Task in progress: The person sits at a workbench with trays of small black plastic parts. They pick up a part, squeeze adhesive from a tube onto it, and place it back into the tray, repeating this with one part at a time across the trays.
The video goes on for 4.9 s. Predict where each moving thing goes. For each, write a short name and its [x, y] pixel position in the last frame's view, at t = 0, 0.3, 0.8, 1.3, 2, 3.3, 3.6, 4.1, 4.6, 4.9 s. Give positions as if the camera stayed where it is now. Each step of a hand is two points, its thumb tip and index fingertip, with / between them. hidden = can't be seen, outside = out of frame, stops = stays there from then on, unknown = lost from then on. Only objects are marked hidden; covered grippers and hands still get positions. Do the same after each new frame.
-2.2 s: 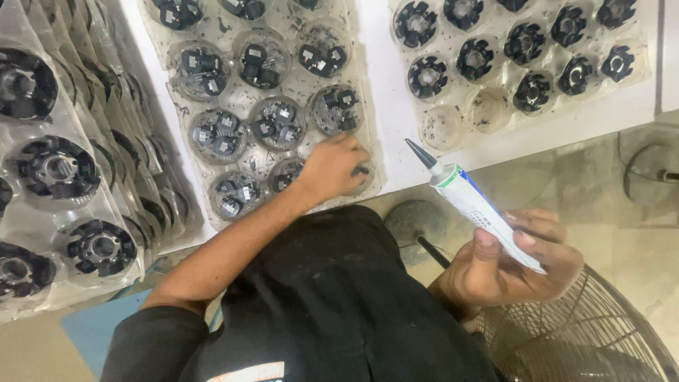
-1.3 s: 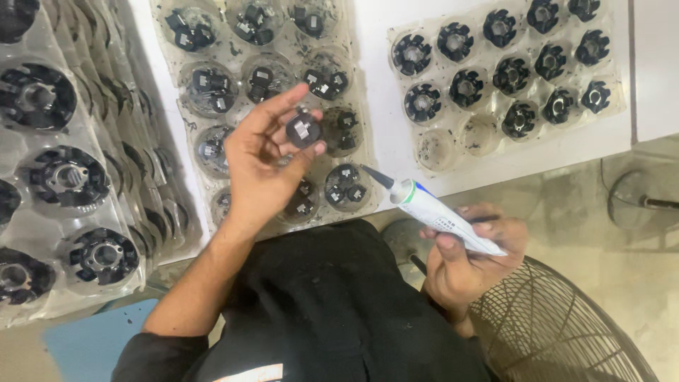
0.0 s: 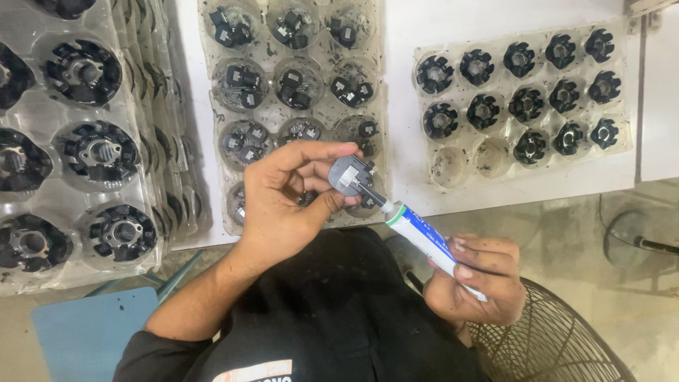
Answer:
white and blue adhesive tube: [423, 238] [423, 238] [422, 235] [437, 233] [427, 229] [473, 223] [472, 220] [470, 218] [452, 214] [443, 233]
small round black part: [349, 175] [347, 172] [346, 172] [367, 194] [356, 189] [349, 130] stops
small round black part: [367, 149] [367, 149] [367, 149] [367, 149] [367, 149] [367, 149] [370, 151] [376, 155] [364, 161] [367, 186]
left hand: [346, 189]/[350, 149] [344, 185]/[348, 146] [346, 190]/[348, 148] [360, 211]/[366, 170] [342, 202]/[358, 169] [345, 158]/[356, 146] [358, 154]/[364, 153] [366, 164]/[368, 150] [359, 181]/[361, 145] [364, 201]/[366, 157]
right hand: [440, 252]/[467, 264] [441, 252]/[467, 265] [442, 251]/[467, 261] [451, 246]/[485, 259] [442, 240]/[474, 253] [486, 238]/[520, 256] [483, 239]/[516, 256] [483, 235]/[515, 247] [458, 241]/[492, 225] [458, 240]/[498, 254]

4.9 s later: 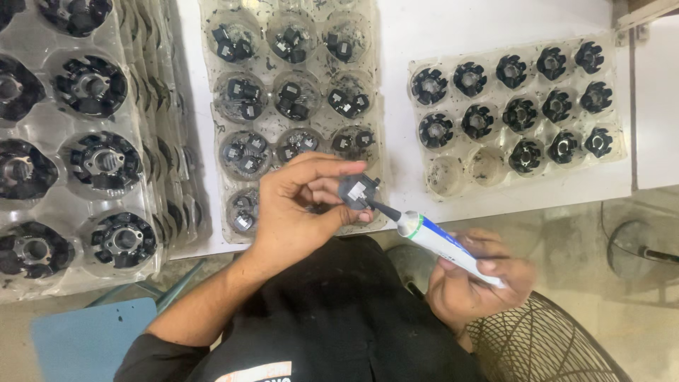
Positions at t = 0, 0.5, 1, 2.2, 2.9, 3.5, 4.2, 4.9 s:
white and blue adhesive tube: [437, 240] [425, 240] [420, 240] [428, 233] [424, 226] [456, 224] [454, 224] [409, 200]
small round black part: [358, 191] [343, 181] [342, 178] [357, 195] [354, 188] [360, 162] hidden hidden
small round black part: [364, 139] [364, 139] [364, 139] [364, 139] [364, 139] [364, 139] [331, 149] [295, 160]
left hand: [358, 207]/[360, 165] [341, 197]/[343, 157] [344, 198]/[346, 155] [353, 212]/[359, 175] [341, 199]/[357, 173] [354, 172]/[364, 155] [362, 144]/[364, 136] [301, 170]/[303, 146]
right hand: [452, 247]/[492, 260] [436, 246]/[475, 262] [435, 250]/[462, 263] [441, 247]/[467, 255] [434, 235]/[466, 249] [460, 237]/[496, 257] [455, 237]/[491, 249] [415, 219]/[442, 210]

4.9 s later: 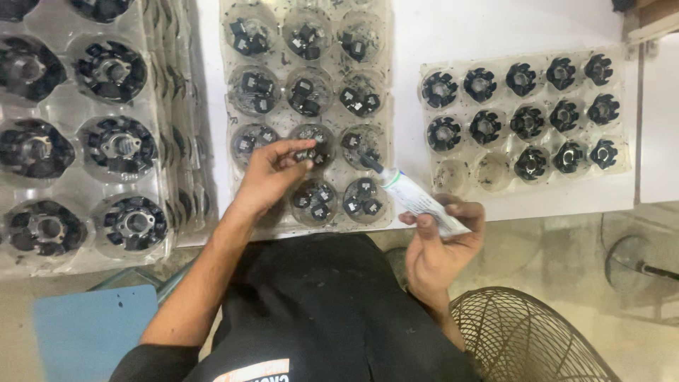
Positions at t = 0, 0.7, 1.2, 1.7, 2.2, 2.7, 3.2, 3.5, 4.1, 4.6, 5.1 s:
white and blue adhesive tube: [417, 199] [327, 275] [314, 282] [322, 278] [321, 274] [319, 273] [307, 274] [315, 273] [478, 248] [515, 240] [499, 219]
small round black part: [306, 155] [172, 239] [155, 254] [179, 246] [183, 237] [190, 251] [190, 258] [192, 257] [348, 146] [373, 140] [371, 137]
left hand: [310, 166]/[313, 142] [223, 245]/[209, 200] [208, 259]/[192, 213] [225, 255]/[215, 210] [225, 249]/[212, 204] [222, 264]/[234, 218] [207, 267]/[231, 228] [201, 264]/[235, 225] [350, 158]/[341, 139] [379, 148]/[362, 136] [239, 96]/[248, 66]
right hand: [423, 218]/[449, 211] [335, 280]/[369, 291] [324, 292]/[352, 305] [335, 298]/[355, 308] [335, 288]/[351, 299] [326, 295]/[351, 296] [322, 284]/[337, 300] [338, 290]/[349, 296] [482, 260]/[521, 285] [522, 250]/[554, 277] [503, 229]/[540, 247]

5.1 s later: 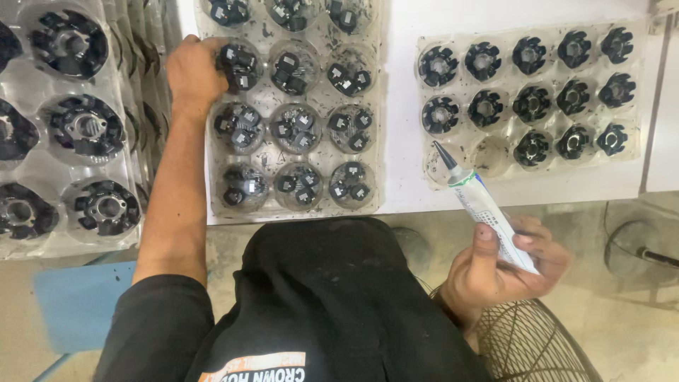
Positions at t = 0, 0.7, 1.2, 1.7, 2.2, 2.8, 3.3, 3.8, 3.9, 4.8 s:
white and blue adhesive tube: [485, 212] [401, 208] [363, 228] [340, 236] [337, 236] [357, 232] [345, 227] [341, 228] [340, 229] [399, 183]
small round black part: [227, 57] [236, 107] [228, 201] [218, 213] [216, 208] [237, 206] [243, 211] [240, 214] [238, 212] [234, 57]
left hand: [220, 69]/[228, 35] [251, 120]/[229, 87] [241, 211]/[222, 171] [237, 221]/[215, 180] [240, 220]/[216, 175] [255, 222]/[245, 173] [248, 229]/[259, 182] [230, 226]/[259, 185] [223, 225]/[260, 185] [229, 67]/[223, 45]
right hand: [487, 224]/[525, 243] [410, 228]/[447, 223] [375, 227]/[410, 253] [349, 237]/[379, 264] [349, 238]/[377, 268] [357, 231]/[394, 257] [355, 229]/[380, 258] [354, 232]/[379, 263] [353, 232]/[380, 259] [398, 193]/[434, 213]

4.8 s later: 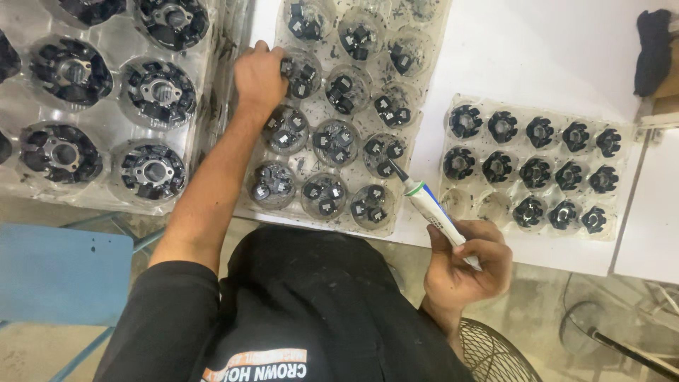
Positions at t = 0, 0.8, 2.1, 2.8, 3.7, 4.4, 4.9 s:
white and blue adhesive tube: [436, 215] [430, 206] [399, 252] [398, 256] [405, 250] [401, 242] [434, 230]
small round black part: [302, 89] hidden [317, 194] [322, 197] [339, 210] [335, 201] [284, 89]
left hand: [282, 76]/[283, 55] [307, 92]/[285, 85] [308, 210]/[316, 164] [317, 214]/[324, 168] [331, 223]/[343, 185] [322, 209]/[346, 183] [293, 95]/[276, 79]
right hand: [432, 224]/[464, 248] [428, 218]/[458, 238] [401, 258]/[434, 286] [414, 265]/[431, 292] [415, 261]/[440, 290] [413, 248]/[435, 279] [429, 234]/[459, 268]

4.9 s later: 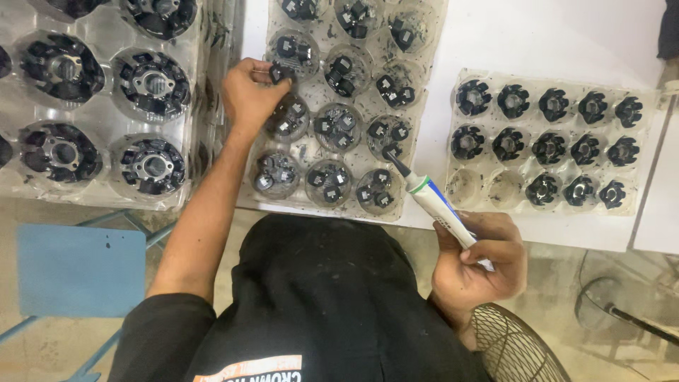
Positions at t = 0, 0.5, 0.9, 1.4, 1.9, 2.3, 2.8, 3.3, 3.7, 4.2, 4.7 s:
white and blue adhesive tube: [442, 212] [446, 203] [464, 212] [434, 212] [364, 231] [332, 244] [309, 255] [291, 257] [293, 251] [290, 252] [300, 246]
small round black part: [303, 53] [303, 53] [300, 72] [295, 99] [265, 177] [229, 198] [205, 209] [193, 206] [202, 218] [203, 220] [210, 212]
left hand: [291, 80]/[273, 64] [302, 76]/[274, 58] [306, 55]/[315, 35] [314, 103]/[303, 80] [271, 189]/[262, 150] [243, 211]/[234, 168] [226, 224]/[216, 178] [214, 221]/[206, 173] [206, 234]/[221, 192] [199, 231]/[227, 196] [196, 218]/[239, 193]
right hand: [437, 217]/[469, 250] [445, 213]/[477, 238] [460, 221]/[489, 250] [431, 228]/[466, 242] [363, 236]/[398, 261] [340, 245]/[362, 279] [329, 262]/[336, 293] [304, 258]/[316, 295] [299, 252]/[318, 292] [300, 251]/[313, 295] [313, 251]/[328, 288]

